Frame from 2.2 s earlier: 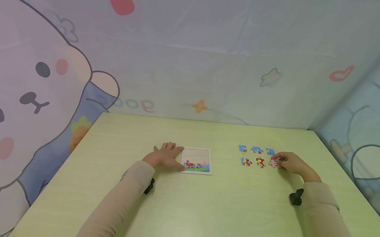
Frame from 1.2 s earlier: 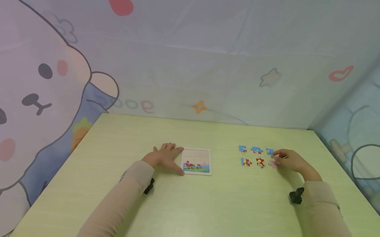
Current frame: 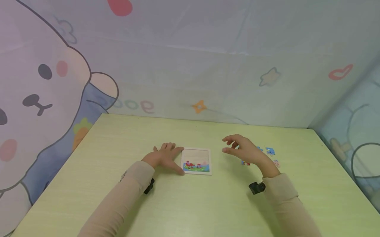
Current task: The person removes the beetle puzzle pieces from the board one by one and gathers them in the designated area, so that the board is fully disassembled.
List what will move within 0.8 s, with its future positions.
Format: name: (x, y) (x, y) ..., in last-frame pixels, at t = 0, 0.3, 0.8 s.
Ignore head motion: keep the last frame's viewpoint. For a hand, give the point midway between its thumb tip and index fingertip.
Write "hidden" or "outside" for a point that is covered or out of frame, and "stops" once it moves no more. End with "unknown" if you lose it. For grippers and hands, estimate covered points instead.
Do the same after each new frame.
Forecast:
right hand: (220, 144) (207, 148) unknown

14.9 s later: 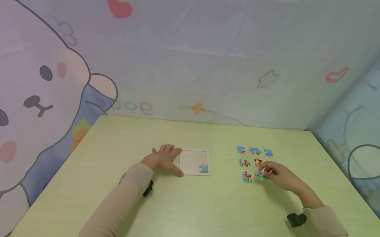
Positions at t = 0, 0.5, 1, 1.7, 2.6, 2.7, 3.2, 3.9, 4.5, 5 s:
right hand: (255, 169) (257, 171) (257, 171) (256, 171) (242, 159) (237, 158) (217, 156) (201, 160) (199, 164) (200, 165)

